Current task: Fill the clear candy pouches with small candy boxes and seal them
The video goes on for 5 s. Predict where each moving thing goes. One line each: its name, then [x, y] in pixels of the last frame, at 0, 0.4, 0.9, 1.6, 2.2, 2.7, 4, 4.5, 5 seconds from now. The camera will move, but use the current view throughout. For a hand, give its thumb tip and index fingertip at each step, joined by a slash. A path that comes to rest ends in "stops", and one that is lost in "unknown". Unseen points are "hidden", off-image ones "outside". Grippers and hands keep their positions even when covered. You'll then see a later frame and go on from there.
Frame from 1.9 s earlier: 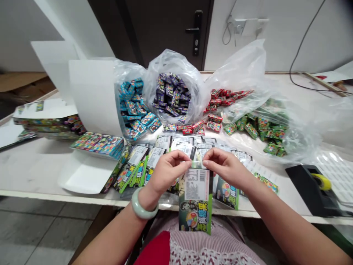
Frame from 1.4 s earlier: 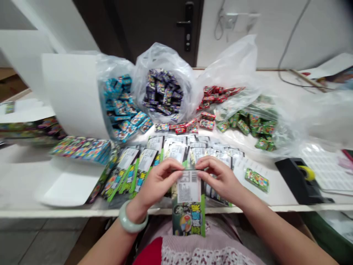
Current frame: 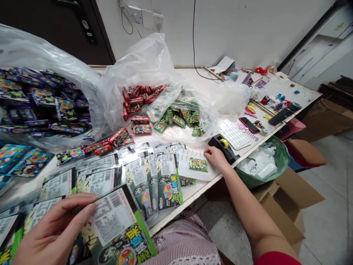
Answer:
clear candy pouch with green and black print: [119, 228] [120, 235] [108, 260] [109, 257] hidden hidden hidden hidden [19, 248]
small green candy box: hidden hidden hidden hidden [176, 121] [169, 131] hidden hidden hidden
left hand: [95, 200]/[94, 201] [101, 202]/[101, 201] [101, 209]/[105, 211] [104, 212]/[96, 208] unknown
right hand: [206, 154]/[204, 155] [207, 153]/[208, 154] [103, 204]/[111, 204] [101, 209]/[106, 202] [171, 122]/[172, 120] [169, 130]/[170, 132] unknown

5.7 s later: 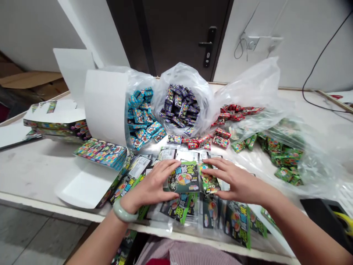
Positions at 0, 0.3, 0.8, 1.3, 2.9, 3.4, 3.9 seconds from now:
small green candy box: [209, 179] [209, 176] [210, 162] [209, 176] hidden hidden hidden
clear plastic bag of red candy boxes: [243, 97] [243, 97] [243, 97] [243, 97] [231, 102] [246, 117] [244, 110]
right hand: [216, 189]/[201, 171] [215, 185]/[200, 169] [214, 176]/[207, 156] [212, 188]/[204, 170] [245, 66]/[243, 64] [224, 165]/[217, 164] [227, 149]/[223, 139]

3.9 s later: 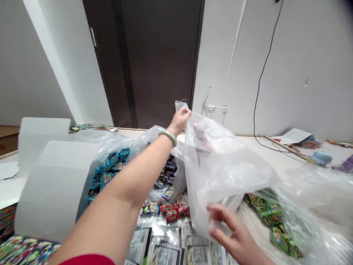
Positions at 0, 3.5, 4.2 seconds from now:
clear plastic bag of red candy boxes: [221, 169] [217, 155] [209, 160]
left hand: [192, 111]/[192, 113] [210, 164]/[212, 155] [191, 179]/[193, 168]

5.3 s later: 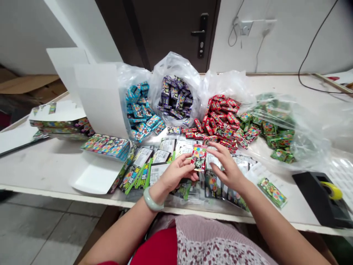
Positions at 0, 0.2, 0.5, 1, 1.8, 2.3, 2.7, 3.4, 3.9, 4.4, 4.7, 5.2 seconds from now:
clear candy pouch with green and black print: [171, 178] [171, 178] [184, 173] [180, 171] [178, 174] [182, 169] [174, 167] [157, 164] [160, 167] [172, 170] [176, 174] [173, 168]
small red candy box: [199, 158] [201, 162] [217, 157] [208, 157] [200, 168] [196, 162] hidden hidden hidden hidden hidden hidden
small purple candy box: hidden hidden hidden hidden hidden hidden [180, 121] [183, 124] [196, 156] [191, 160] [193, 172] hidden
left hand: [197, 166]/[196, 157] [199, 169]/[197, 157] [185, 188]/[187, 159] [182, 186]/[183, 155] [178, 188]/[180, 157] [180, 184]/[180, 153] [170, 180]/[164, 149] [153, 171]/[146, 147] [161, 179]/[157, 153] [169, 186]/[168, 156] [170, 190]/[172, 160] [171, 184]/[168, 155]
right hand: [210, 167]/[205, 152] [202, 177]/[203, 148] [215, 167]/[217, 146] [208, 170]/[202, 151] [205, 183]/[192, 161] [198, 174]/[192, 151] [181, 116]/[179, 112] [181, 118]/[181, 115] [197, 162]/[193, 146] [195, 171]/[184, 151] [197, 180]/[183, 163] [184, 171]/[179, 154]

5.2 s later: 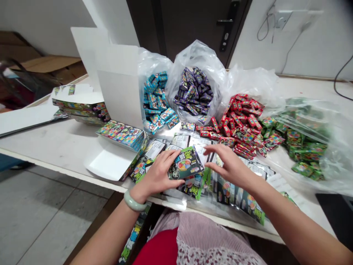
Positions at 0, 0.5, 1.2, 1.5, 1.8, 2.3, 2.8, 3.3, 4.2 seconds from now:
clear candy pouch with green and black print: [184, 164] [165, 163] [170, 161] [182, 165] [189, 170] [199, 174] [213, 184] [214, 196] [214, 204]
small blue candy box: hidden [168, 121] [217, 161] [225, 160] [225, 161] [225, 176] [218, 157] [216, 170] [217, 180]
left hand: [184, 181]/[184, 151] [168, 180]/[161, 148] [172, 174]/[169, 147] [183, 178]/[184, 150] [187, 183]/[192, 154] [194, 190]/[201, 160] [206, 174]/[204, 155] [205, 183]/[205, 168] [213, 174]/[209, 177]
right hand: [202, 170]/[197, 152] [171, 123]/[168, 122] [213, 156]/[208, 154] [224, 159]/[223, 148] [225, 172]/[225, 151] [220, 191]/[214, 160] [229, 172]/[226, 163] [229, 181]/[227, 172] [224, 177]/[226, 182]

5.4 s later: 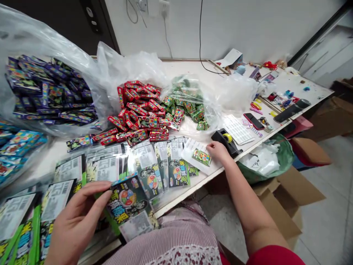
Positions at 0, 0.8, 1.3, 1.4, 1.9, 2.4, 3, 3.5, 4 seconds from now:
clear candy pouch with green and black print: [130, 210] [130, 211] [124, 220] [122, 220] [120, 226] outside outside stops
small blue candy box: [124, 181] [127, 181] [125, 188] [125, 189] [123, 197] hidden hidden hidden hidden
second clear candy pouch with green and black print: hidden hidden hidden hidden [42, 244] [42, 244] [42, 244] [42, 244] [40, 233]
left hand: [109, 190]/[110, 189] [114, 191]/[115, 188] [112, 193]/[116, 193] [115, 192]/[115, 192] [107, 235]/[114, 211] unknown
right hand: [208, 147]/[208, 149] [200, 148]/[202, 151] [123, 181]/[129, 184] [122, 181]/[129, 183] [113, 194]/[122, 195] [123, 194]/[126, 193] [64, 200]/[61, 193] [71, 200]/[68, 191] [92, 175]/[94, 160]

